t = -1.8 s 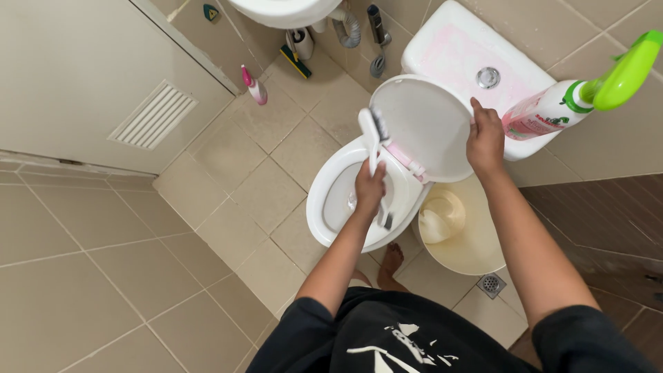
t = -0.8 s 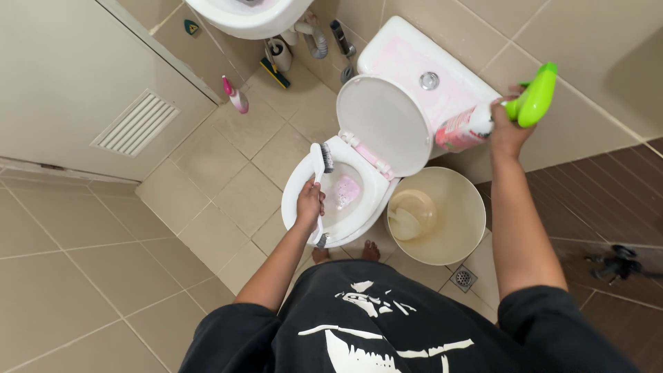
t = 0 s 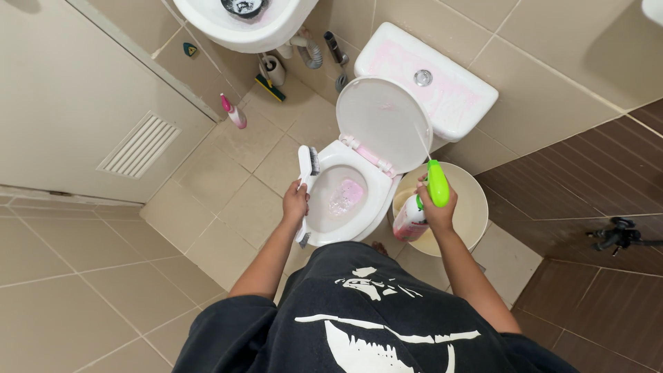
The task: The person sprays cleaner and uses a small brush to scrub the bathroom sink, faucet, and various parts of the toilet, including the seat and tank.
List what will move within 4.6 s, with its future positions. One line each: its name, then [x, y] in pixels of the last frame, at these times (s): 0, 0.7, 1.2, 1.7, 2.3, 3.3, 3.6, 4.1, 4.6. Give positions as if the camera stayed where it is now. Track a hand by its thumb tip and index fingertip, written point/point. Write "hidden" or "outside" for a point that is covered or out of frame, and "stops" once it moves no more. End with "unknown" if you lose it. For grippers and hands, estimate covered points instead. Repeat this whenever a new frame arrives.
white double-ended scrub brush: [305, 194] [319, 200] [357, 191] [383, 186] [425, 166] [437, 167] [390, 165] [385, 153] [415, 157]
cleaner spray bottle with green trigger: [421, 207] [433, 229] [498, 162] [512, 91] [517, 108] stops
white toilet lid: [384, 123] [384, 123] [384, 123] [384, 123] [384, 123] [419, 139] [417, 140] [413, 138] [403, 128]
left hand: [304, 185]/[307, 180] [319, 191]/[322, 187] [359, 182]/[361, 179] [379, 177]/[378, 173] [418, 150]/[408, 144] [423, 153]/[410, 141] [384, 158]/[374, 154] [376, 147]/[367, 145] [414, 154]/[400, 144]
right hand: [420, 184]/[423, 177] [427, 202]/[432, 200] [482, 150]/[495, 141] [493, 88]/[532, 59] [465, 143]/[470, 127] [450, 128]/[446, 115] [454, 132]/[450, 120] [449, 133]/[445, 121] [438, 121]/[433, 110]

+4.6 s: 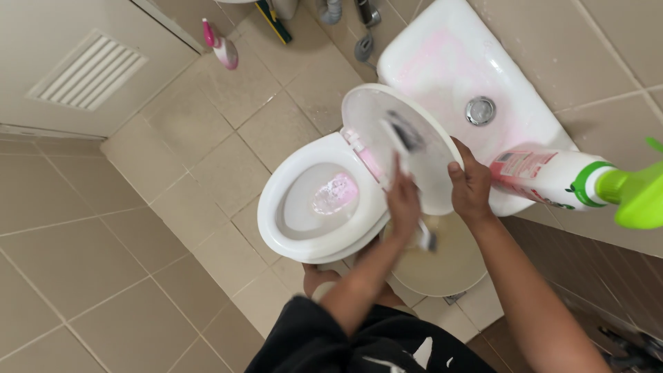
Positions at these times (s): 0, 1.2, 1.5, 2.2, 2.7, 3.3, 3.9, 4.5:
white double-ended scrub brush: [408, 181] [419, 222] [386, 177] [373, 185] [368, 188] [373, 201] [341, 163] [340, 166]
white toilet lid: [402, 148] [392, 134] [388, 135] [388, 141] [397, 140] [394, 137] [397, 146] [403, 151]
left hand: [407, 178]/[394, 158] [421, 221]/[409, 200] [383, 168]/[372, 160] [371, 171]/[362, 158] [360, 176]/[359, 160] [375, 196]/[373, 176] [343, 152]/[338, 138] [343, 156]/[342, 137]
right hand: [451, 158]/[451, 136] [439, 148]/[438, 123] [434, 150]/[434, 125] [435, 157]/[435, 132] [442, 161]/[439, 134] [441, 155]/[439, 130] [436, 200]/[464, 182] [434, 213]/[435, 211]

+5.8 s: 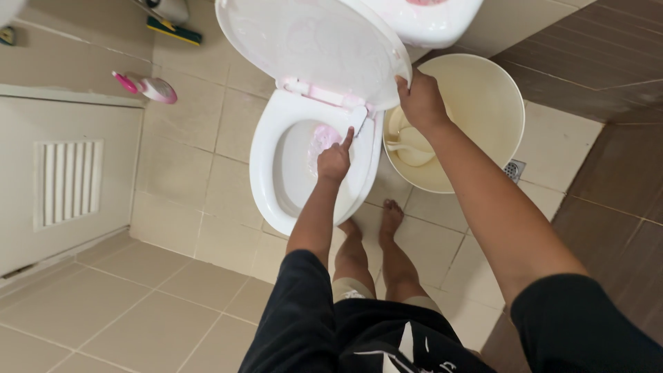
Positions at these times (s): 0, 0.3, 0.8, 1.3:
white double-ended scrub brush: [344, 150] [336, 158] [325, 155] [280, 136]
white toilet lid: [315, 48] [319, 49] [318, 46] [329, 38]
left hand: [340, 153]/[349, 130] [335, 160]/[339, 138] [315, 146]/[320, 128] [278, 130]/[270, 114]

